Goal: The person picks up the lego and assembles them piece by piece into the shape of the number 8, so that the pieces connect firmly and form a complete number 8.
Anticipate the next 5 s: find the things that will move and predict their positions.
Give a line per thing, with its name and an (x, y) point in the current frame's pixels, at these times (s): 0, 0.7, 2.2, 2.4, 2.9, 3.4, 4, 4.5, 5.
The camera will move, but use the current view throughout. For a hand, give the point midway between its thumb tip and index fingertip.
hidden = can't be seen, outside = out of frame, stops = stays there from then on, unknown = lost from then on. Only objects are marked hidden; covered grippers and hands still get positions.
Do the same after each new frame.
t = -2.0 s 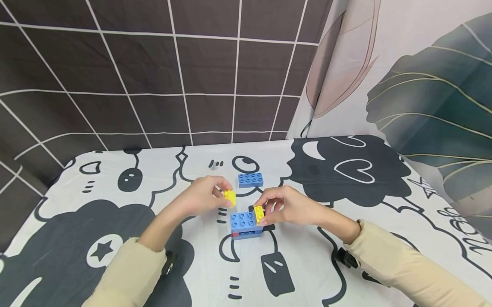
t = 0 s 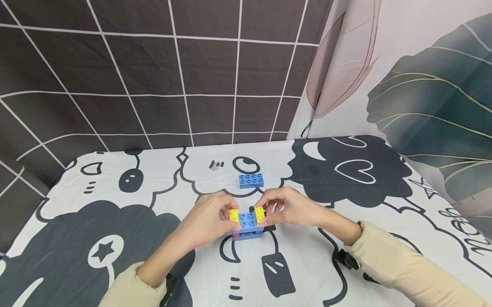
blue 2x4 lego brick: (251, 180) (251, 180) (251, 180) (251, 180) (251, 180) (251, 182) (254, 186) (259, 190) (254, 202)
right hand: (262, 219) (262, 219) (270, 184) (268, 180) (261, 178) (261, 182) (264, 188) (269, 193) (266, 204)

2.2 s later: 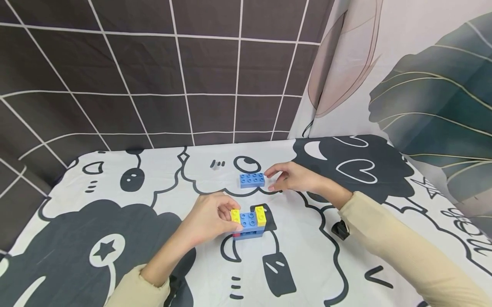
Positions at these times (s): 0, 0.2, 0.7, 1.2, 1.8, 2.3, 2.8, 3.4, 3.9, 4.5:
blue 2x4 lego brick: (252, 180) (252, 180) (252, 179) (252, 181) (255, 186) (259, 190) (254, 201) (249, 210) stops
right hand: (271, 183) (269, 179) (262, 178) (262, 181) (265, 188) (270, 192) (267, 203) (262, 212) stops

